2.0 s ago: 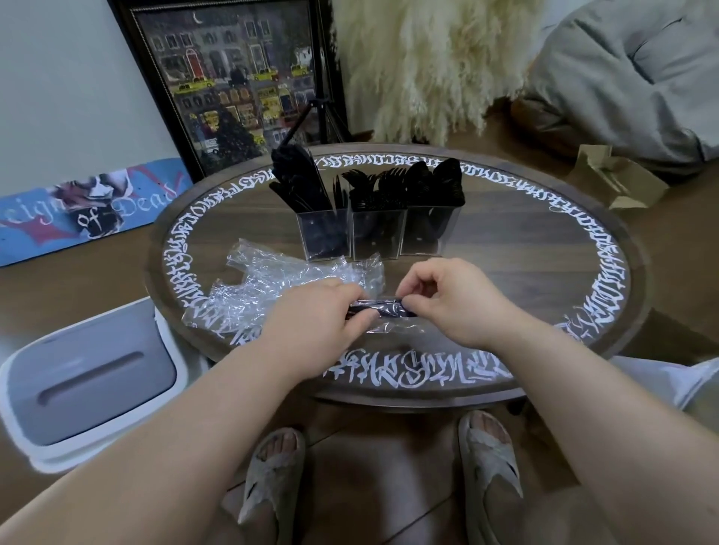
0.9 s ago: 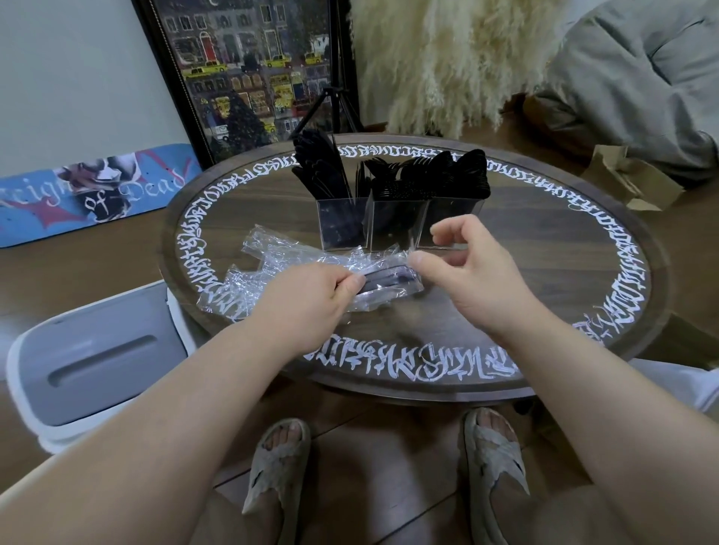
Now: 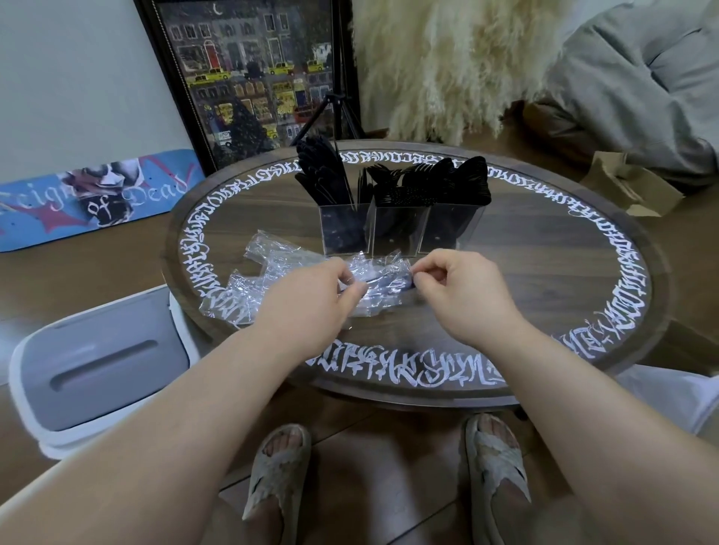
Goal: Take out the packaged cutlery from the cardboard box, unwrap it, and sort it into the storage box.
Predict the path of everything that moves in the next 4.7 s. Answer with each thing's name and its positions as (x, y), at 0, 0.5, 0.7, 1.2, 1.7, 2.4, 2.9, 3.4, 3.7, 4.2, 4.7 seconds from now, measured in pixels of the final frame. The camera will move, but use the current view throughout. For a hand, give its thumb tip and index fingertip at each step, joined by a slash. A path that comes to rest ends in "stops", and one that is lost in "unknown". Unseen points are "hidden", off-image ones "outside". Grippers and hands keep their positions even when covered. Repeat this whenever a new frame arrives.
black plastic knife: (359, 285) (368, 288) (375, 278) (382, 269) (400, 262) (466, 242) (403, 273) (407, 297) (376, 276) (329, 140) (351, 186)
black plastic fork: (359, 285) (368, 288) (375, 278) (382, 270) (405, 263) (472, 244) (407, 273) (412, 295) (423, 274) (417, 247) (406, 242)
black plastic spoon: (359, 285) (368, 288) (375, 278) (382, 270) (405, 263) (472, 244) (407, 271) (413, 293) (428, 274) (421, 247) (409, 242)
clear plastic cutlery wrapper: (365, 282) (361, 284) (358, 283) (356, 281) (350, 285) (376, 275) (394, 274) (394, 274) (394, 274) hidden hidden
left hand: (365, 275)/(352, 281) (371, 277)/(355, 282) (357, 255)/(345, 248) (307, 257)/(313, 248) (320, 267)/(326, 236) (396, 291)/(376, 271) (402, 242)/(400, 249) (420, 272)/(431, 272) (377, 241)/(381, 257) (308, 93)/(315, 103) (354, 162)/(354, 159)
right hand: (420, 269)/(407, 275) (411, 273)/(404, 280) (417, 266)/(414, 269) (434, 259)/(432, 262) (453, 255)/(451, 258) (531, 242)/(534, 249) (438, 314)/(441, 315) (418, 259)/(411, 257) (445, 240)/(430, 238) (442, 218)/(434, 206) (426, 214)/(416, 204)

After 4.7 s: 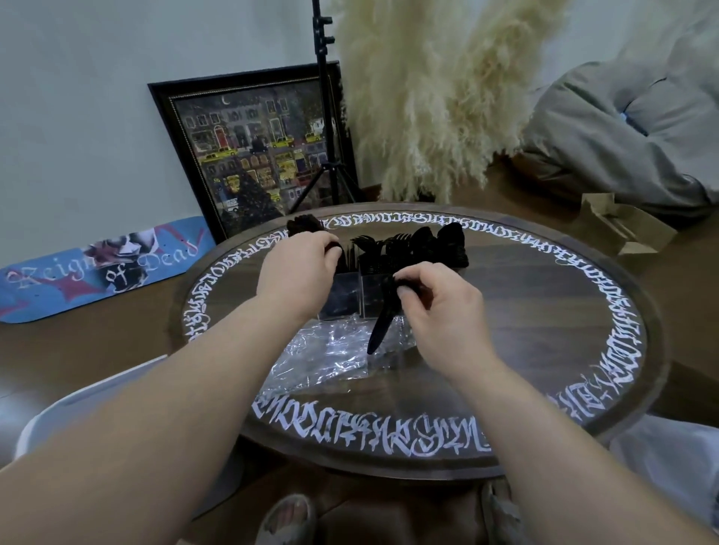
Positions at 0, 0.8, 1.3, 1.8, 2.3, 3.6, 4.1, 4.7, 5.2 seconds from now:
black plastic fork: (385, 314) (357, 302) (358, 210) (379, 266) hidden hidden hidden hidden hidden
black plastic spoon: (389, 314) (391, 327) (432, 320) (437, 326) (519, 210) hidden hidden hidden hidden
left hand: (336, 241)/(337, 236) (355, 263)/(363, 256) (353, 185)/(353, 183) (383, 257)/(369, 241) (438, 264)/(421, 223) (361, 303)/(348, 313) (357, 292)/(312, 273) (367, 279)/(324, 267) (361, 287)/(304, 263)
right hand: (402, 287)/(392, 278) (396, 283)/(391, 274) (434, 277)/(429, 275) (446, 276)/(440, 264) (580, 181)/(577, 172) (456, 290)/(485, 247) (400, 288)/(456, 250) (409, 275)/(456, 253) (420, 287)/(475, 260)

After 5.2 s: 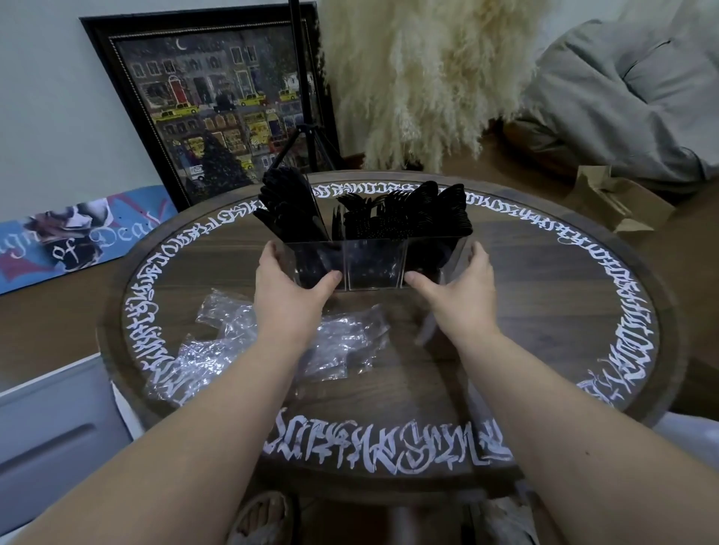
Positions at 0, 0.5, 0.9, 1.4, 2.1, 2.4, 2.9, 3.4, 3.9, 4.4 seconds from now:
bunch of empty clear plastic wrappers: (258, 343) (291, 356) (289, 358) (312, 348) (296, 346) (292, 342) (289, 337) (290, 342) (261, 315) outside
clear three-compartment cutlery organizer: (374, 261) (391, 249) stops
left hand: (338, 270)/(270, 240) (293, 382)/(249, 290) (284, 410)/(258, 307) (293, 376)/(283, 299) (288, 383)/(262, 285) (288, 378)/(259, 282) (289, 361)/(291, 308) (287, 359)/(287, 307) (186, 328)/(200, 284) outside/(9, 457)
right hand: (408, 270)/(473, 239) (335, 366)/(376, 282) (317, 373)/(350, 293) (332, 376)/(358, 298) (319, 399)/(338, 294) (318, 391)/(334, 291) (317, 374)/(336, 311) (297, 374)/(320, 292) (316, 307)/(319, 324) (101, 360)/(98, 375)

